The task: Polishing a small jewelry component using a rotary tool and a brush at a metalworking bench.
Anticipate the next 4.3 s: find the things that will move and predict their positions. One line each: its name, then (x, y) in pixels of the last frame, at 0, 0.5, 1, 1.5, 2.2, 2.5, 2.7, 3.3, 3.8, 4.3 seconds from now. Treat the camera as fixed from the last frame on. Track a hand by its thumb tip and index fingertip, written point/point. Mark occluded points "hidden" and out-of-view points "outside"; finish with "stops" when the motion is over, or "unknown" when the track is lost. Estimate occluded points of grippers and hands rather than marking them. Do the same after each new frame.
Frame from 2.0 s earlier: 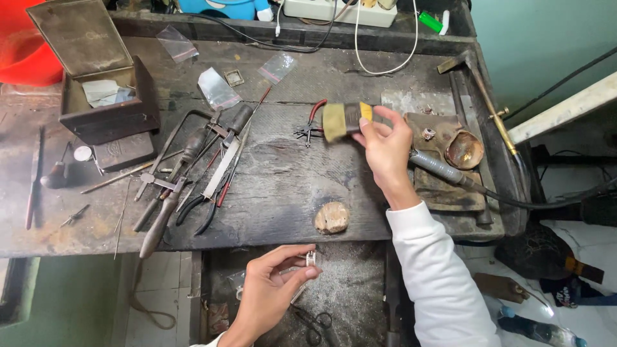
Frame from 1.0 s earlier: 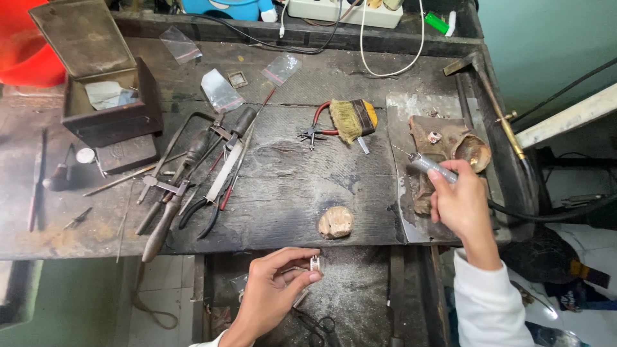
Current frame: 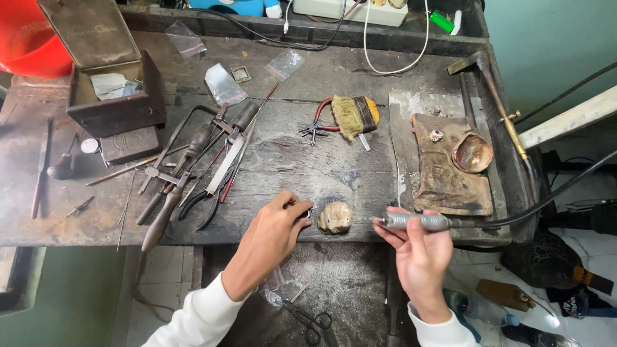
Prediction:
flat pale metal file: (225, 164) (225, 164) (225, 164) (225, 164) (225, 164) (225, 164) (225, 164) (230, 162) (332, 206) (334, 208)
left hand: (309, 219)/(311, 208) (331, 277)/(344, 254) (320, 271)/(342, 265) (327, 277)/(340, 262) (328, 273)/(354, 271) (312, 284)/(356, 272) (345, 286)/(343, 267) (228, 180)/(218, 174) (324, 233)/(324, 231) (325, 234)/(326, 232)
right hand: (413, 221)/(419, 212) (404, 224)/(419, 215) (403, 224)/(417, 215) (409, 222)/(426, 213) (408, 214)/(427, 210) (407, 213)/(426, 206) (405, 213)/(425, 207) (403, 215)/(425, 208) (389, 235)/(412, 225) (388, 237)/(410, 226)

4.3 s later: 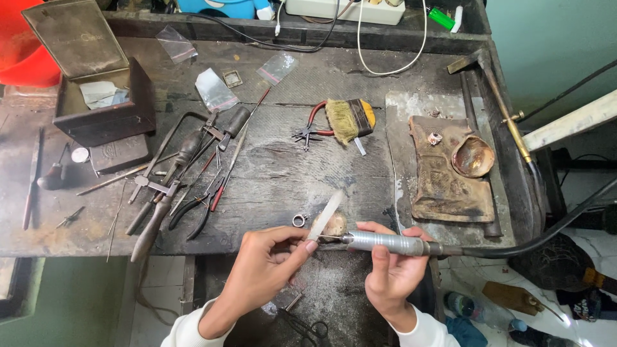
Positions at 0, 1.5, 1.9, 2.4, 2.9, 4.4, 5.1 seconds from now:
small silver ring: (299, 221) (298, 220) (324, 195) (324, 203) (324, 205) (321, 202) (335, 213)
silver rotary tool handpiece: (388, 243) (401, 229) (403, 225) (400, 226) (398, 228) (398, 229) (401, 233)
flat pale metal file: (324, 217) (214, 177) stops
left hand: (314, 245)/(316, 242) (298, 233)/(303, 208) (325, 205)/(327, 187) (324, 211)/(324, 196) (325, 212)/(324, 199) (315, 202)/(326, 192) (330, 210)/(333, 212)
right hand: (380, 248)/(403, 235) (399, 229)/(417, 224) (402, 224)/(417, 217) (399, 225)/(414, 217) (398, 227)/(413, 220) (398, 227)/(413, 219) (397, 236)/(421, 230)

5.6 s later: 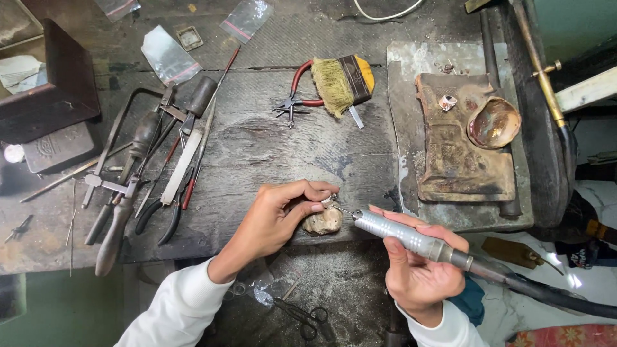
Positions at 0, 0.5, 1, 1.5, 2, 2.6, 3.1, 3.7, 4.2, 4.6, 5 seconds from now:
silver rotary tool handpiece: (400, 235) (399, 234) (396, 235) (397, 236) (397, 232) (396, 237) (419, 244) (409, 235) (419, 237) (409, 235) (398, 236)
left hand: (322, 203)/(320, 208) (320, 202)/(318, 208) (317, 201)/(318, 208) (320, 202)/(319, 210) (319, 202)/(320, 210) (322, 204)/(319, 211) (320, 207)/(321, 189) (319, 207)/(317, 192) (322, 207)/(333, 193) (324, 206)/(320, 211) (322, 202)/(312, 207)
right hand: (391, 239)/(424, 232) (389, 239)/(423, 232) (375, 231)/(410, 230) (370, 227)/(387, 216) (370, 225)/(385, 214) (366, 227)/(378, 216) (395, 236)/(427, 239) (388, 229)/(420, 227) (407, 236)/(426, 224) (392, 236)/(433, 230) (380, 235)/(419, 235)

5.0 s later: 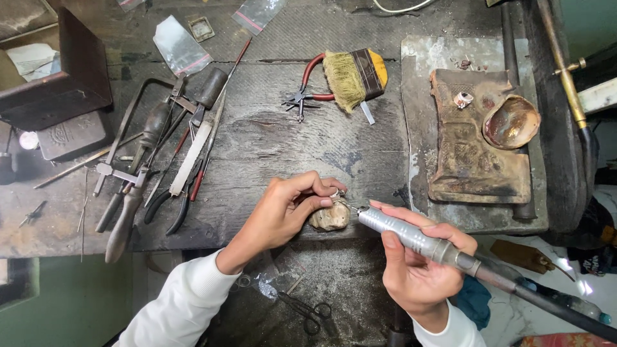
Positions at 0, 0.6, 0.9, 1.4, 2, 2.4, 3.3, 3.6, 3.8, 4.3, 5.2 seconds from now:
silver rotary tool handpiece: (407, 234) (397, 242) (399, 235) (406, 236) (415, 239) (412, 237) (412, 236) (420, 232) (414, 232) (407, 235) (403, 237)
left hand: (330, 197)/(320, 202) (325, 196)/(319, 202) (325, 197)/(317, 203) (329, 200)/(322, 204) (327, 204)/(317, 189) (328, 206)/(316, 188) (328, 206)/(314, 189) (326, 201)/(324, 186) (329, 202)/(335, 194) (330, 198)/(323, 203) (330, 197)/(323, 204)
right hand: (388, 233)/(429, 234) (366, 232)/(392, 229) (370, 230)/(394, 225) (381, 230)/(412, 223) (391, 233)/(423, 229) (388, 231)/(423, 226) (393, 234)/(434, 229) (410, 232)/(450, 229) (400, 231)/(436, 227) (390, 232)/(427, 232) (379, 227)/(408, 226)

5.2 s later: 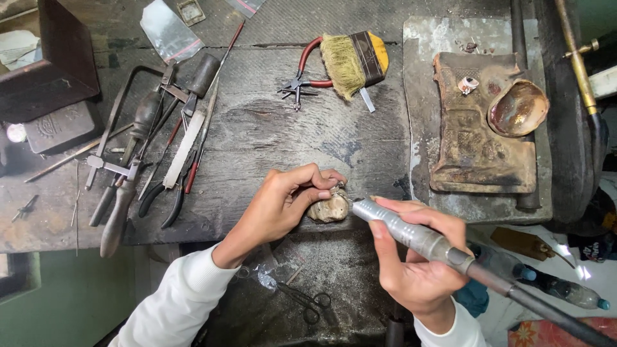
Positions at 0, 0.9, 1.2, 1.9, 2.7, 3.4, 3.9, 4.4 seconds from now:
silver rotary tool handpiece: (402, 230) (403, 226) (410, 225) (405, 232) (398, 233) (401, 230) (403, 233) (423, 232)
left hand: (328, 189)/(321, 196) (327, 190)/(319, 197) (328, 191)/(321, 197) (327, 189)/(320, 196) (325, 188)/(320, 197) (324, 190)/(320, 197) (326, 189)/(319, 194) (325, 192)/(319, 174)
right hand: (377, 220)/(407, 219) (372, 214)/(395, 208) (386, 217)/(412, 207) (386, 231)/(415, 226) (369, 223)/(397, 220) (367, 216)/(389, 213) (371, 221)/(396, 217) (394, 223)/(437, 222)

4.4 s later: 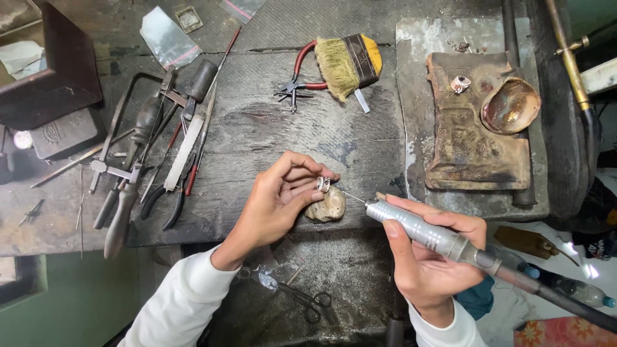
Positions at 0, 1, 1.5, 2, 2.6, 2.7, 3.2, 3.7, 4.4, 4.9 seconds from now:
small silver ring: (324, 184) (331, 189) (331, 190) (332, 190) (324, 181) (324, 183) (324, 184) (317, 173) (313, 167) (318, 176)
silver rotary tool handpiece: (416, 228) (391, 229) (388, 229) (390, 228) (428, 189) (422, 189) (414, 188) stops
left hand: (322, 192)/(315, 174) (322, 189)/(317, 194) (320, 190)/(318, 196) (322, 191)/(321, 196) (324, 192)/(320, 174) (324, 194)/(319, 177) (323, 195)/(317, 180) (315, 181)/(323, 160) (306, 172)/(320, 157) (317, 188)/(319, 156)
right hand: (388, 220)/(430, 218) (364, 224)/(399, 222) (356, 223)/(389, 219) (357, 223)/(390, 217) (411, 189)/(442, 183) (404, 189)/(432, 184) (398, 188)/(425, 183) (398, 188)/(423, 184) (396, 188)/(422, 184) (397, 190)/(427, 181)

